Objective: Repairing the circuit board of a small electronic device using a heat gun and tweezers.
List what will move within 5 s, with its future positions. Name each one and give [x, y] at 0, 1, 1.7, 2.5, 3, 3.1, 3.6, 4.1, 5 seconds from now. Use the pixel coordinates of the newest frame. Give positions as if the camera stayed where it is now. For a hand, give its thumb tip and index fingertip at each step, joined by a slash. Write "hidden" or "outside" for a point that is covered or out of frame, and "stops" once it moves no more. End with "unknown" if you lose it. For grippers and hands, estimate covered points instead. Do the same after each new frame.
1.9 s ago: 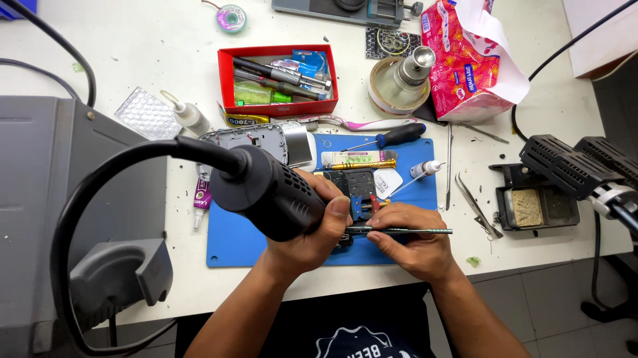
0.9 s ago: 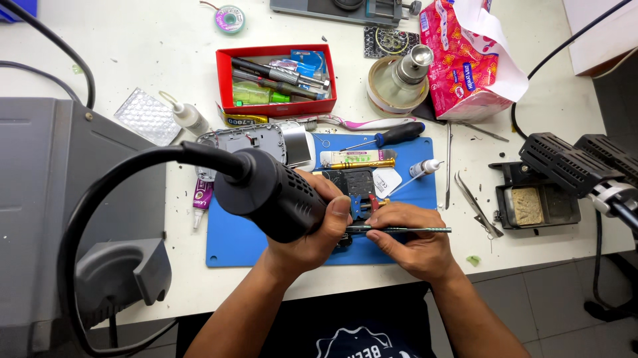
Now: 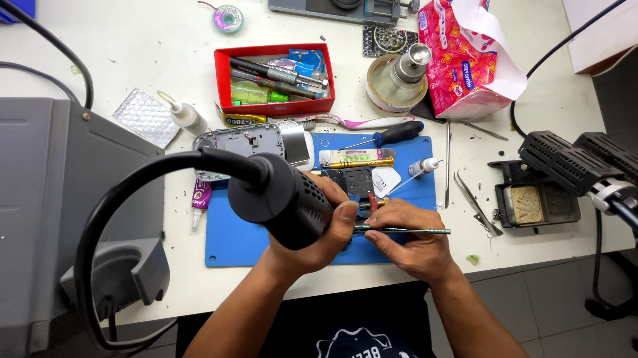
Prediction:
black heat gun: [282, 201] [300, 197] [291, 194] [288, 194] [281, 194] [283, 194] [265, 196] [249, 191] [259, 186]
green metal tweezers: [402, 231] [403, 231] [402, 228] [402, 227] [402, 227] [402, 227] [404, 226] [422, 232] [434, 236]
left hand: [350, 203]/[340, 201] [362, 204]/[357, 208] [357, 203]/[353, 205] [353, 202]/[345, 200] [348, 196]/[338, 196] [349, 196]/[339, 196] [343, 199]/[333, 199] [335, 201]/[329, 203] [343, 200]/[335, 200]
right hand: [365, 230]/[369, 228] [364, 233]/[367, 229] [365, 231]/[368, 228] [365, 230]/[369, 228] [365, 230]/[368, 228] [365, 230]/[369, 228] [370, 229]/[374, 226] [392, 232]/[395, 232] [404, 233]/[408, 235]

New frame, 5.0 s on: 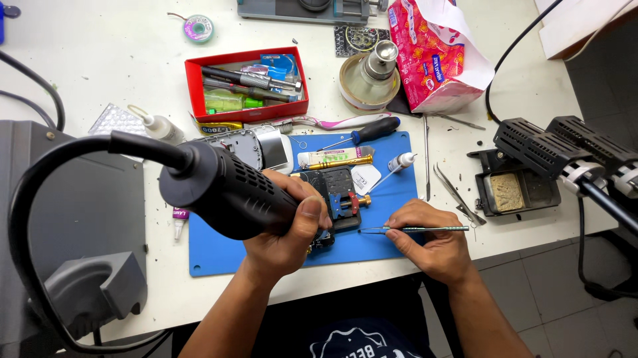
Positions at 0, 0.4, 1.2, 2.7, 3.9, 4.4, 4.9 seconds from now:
black heat gun: [229, 191] [226, 193] [264, 215] [260, 257] [254, 221] [249, 219] [257, 220]
green metal tweezers: [416, 229] [418, 228] [391, 233] [387, 230] stops
left hand: [315, 199]/[308, 200] [312, 198]/[305, 201] [333, 213]/[322, 211] [336, 235]/[324, 229] [332, 213]/[321, 212] stops
right hand: [386, 228]/[390, 229] [387, 229]/[392, 228] [357, 236]/[360, 234] [356, 235]/[361, 229] [351, 237]/[354, 231] stops

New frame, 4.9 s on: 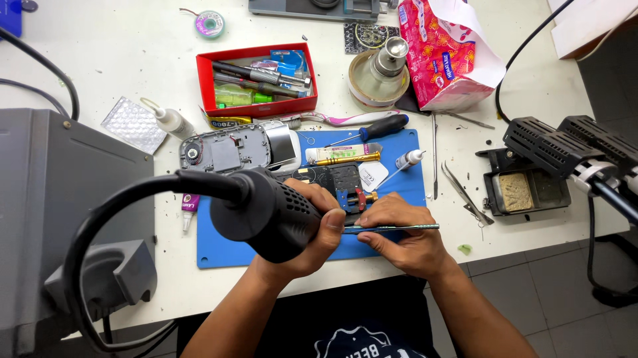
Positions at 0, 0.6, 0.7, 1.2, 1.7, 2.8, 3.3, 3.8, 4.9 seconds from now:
black heat gun: [265, 214] [266, 215] [274, 225] [260, 213] [264, 212] [246, 211] [222, 234] [233, 228] [240, 222]
green metal tweezers: [389, 228] [390, 227] [391, 228] [387, 229] [388, 227] [391, 224] [416, 225] [406, 226] [438, 212]
left hand: [340, 211]/[328, 207] [341, 210]/[329, 207] [343, 211]/[330, 208] [339, 206]/[327, 204] [338, 206]/[327, 204] [329, 205]/[318, 204] [321, 212]/[309, 213] [326, 210]/[315, 212] [336, 216]/[319, 210]
right hand: [356, 235]/[360, 230] [359, 233]/[363, 228] [359, 233]/[362, 229] [355, 234]/[359, 230] [355, 234]/[359, 229] [360, 230]/[365, 226] [385, 229]/[390, 225] [375, 229]/[380, 225] [409, 214]/[411, 210]

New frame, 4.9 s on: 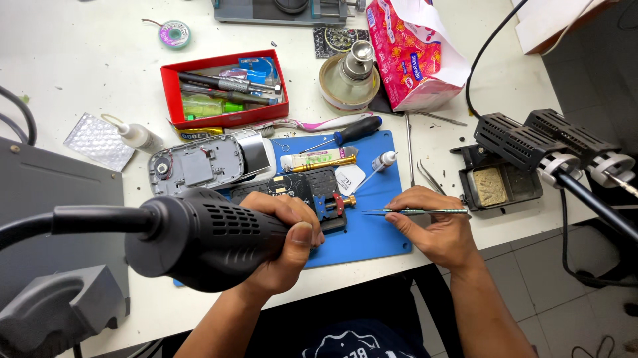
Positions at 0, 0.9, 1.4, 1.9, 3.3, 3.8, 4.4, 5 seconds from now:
black heat gun: [207, 239] [186, 241] [176, 240] [168, 249] [156, 323] [203, 287] [125, 296] [78, 303]
green metal tweezers: [416, 212] [412, 216] [377, 236] [369, 242] [405, 218] [324, 247] [228, 221] [134, 204]
left hand: [307, 225]/[290, 220] [292, 223]/[277, 220] [281, 221]/[271, 223] [273, 221]/[261, 223] [230, 320]/[201, 223] [236, 294]/[196, 256] [181, 331]/[173, 246] [187, 277]/[180, 235]
right hand: [387, 215]/[389, 211] [380, 222]/[383, 215] [343, 244]/[347, 236] [336, 248]/[339, 242] [383, 217]/[371, 205] [281, 248]/[286, 209] [173, 223]/[164, 207] [50, 244]/[95, 182]

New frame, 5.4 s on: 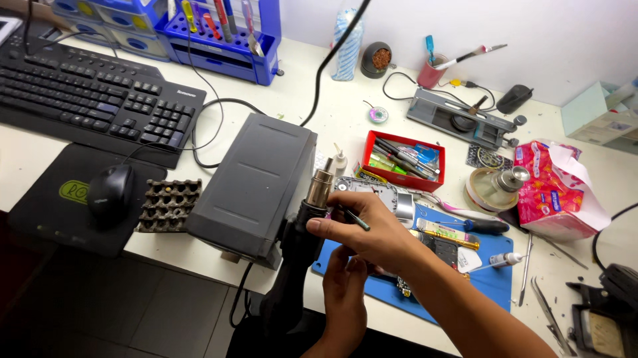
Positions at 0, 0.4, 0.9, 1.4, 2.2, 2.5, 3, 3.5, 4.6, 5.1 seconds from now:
black heat gun: [298, 254] [308, 231] stops
green metal tweezers: [355, 218] [454, 220] [524, 287] [504, 336] [497, 342] [498, 342] [518, 334] [514, 327] [512, 327] [512, 335]
left hand: [359, 259]/[364, 245] [365, 258]/[369, 242] [411, 265]/[420, 256] [432, 269]/[441, 263] [441, 272]/[451, 269] [439, 272]/[450, 268] [438, 271]/[447, 266] stops
right hand: [308, 221]/[333, 231] [427, 216]/[408, 202] [500, 284]/[490, 274] [476, 322]/[483, 315] [475, 326]/[477, 320] [475, 325]/[477, 320] [496, 320]/[499, 315] [490, 312]/[494, 305] [490, 310]/[492, 302] [495, 315]/[491, 304]

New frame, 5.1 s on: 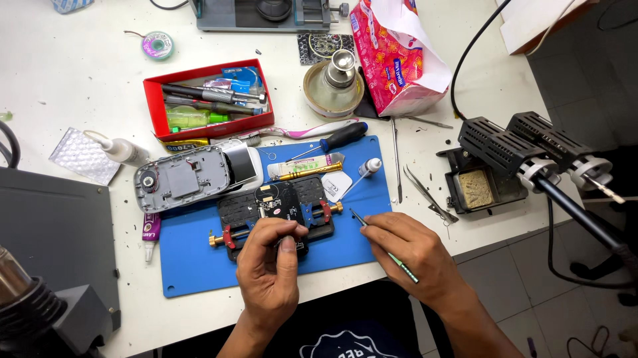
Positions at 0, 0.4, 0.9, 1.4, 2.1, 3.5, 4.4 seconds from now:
green metal tweezers: [389, 253] [395, 251] [389, 241] [402, 239] [347, 231] [226, 235] [215, 247]
small white dropper bottle with dark label: [370, 167] [370, 167] [370, 167] [370, 167] [370, 167] [373, 185] [315, 239]
left hand: [287, 239]/[296, 227] [289, 240]/[298, 228] [288, 241]/[297, 227] [266, 244]/[274, 230] [222, 255]/[229, 240] [254, 224]/[245, 218] [241, 236]/[230, 231]
right hand: [370, 239]/[362, 230] [375, 240]/[367, 231] [368, 234]/[365, 223] [372, 236]/[373, 220] [319, 240]/[316, 225] [366, 195]/[359, 174] [313, 252]/[313, 239]

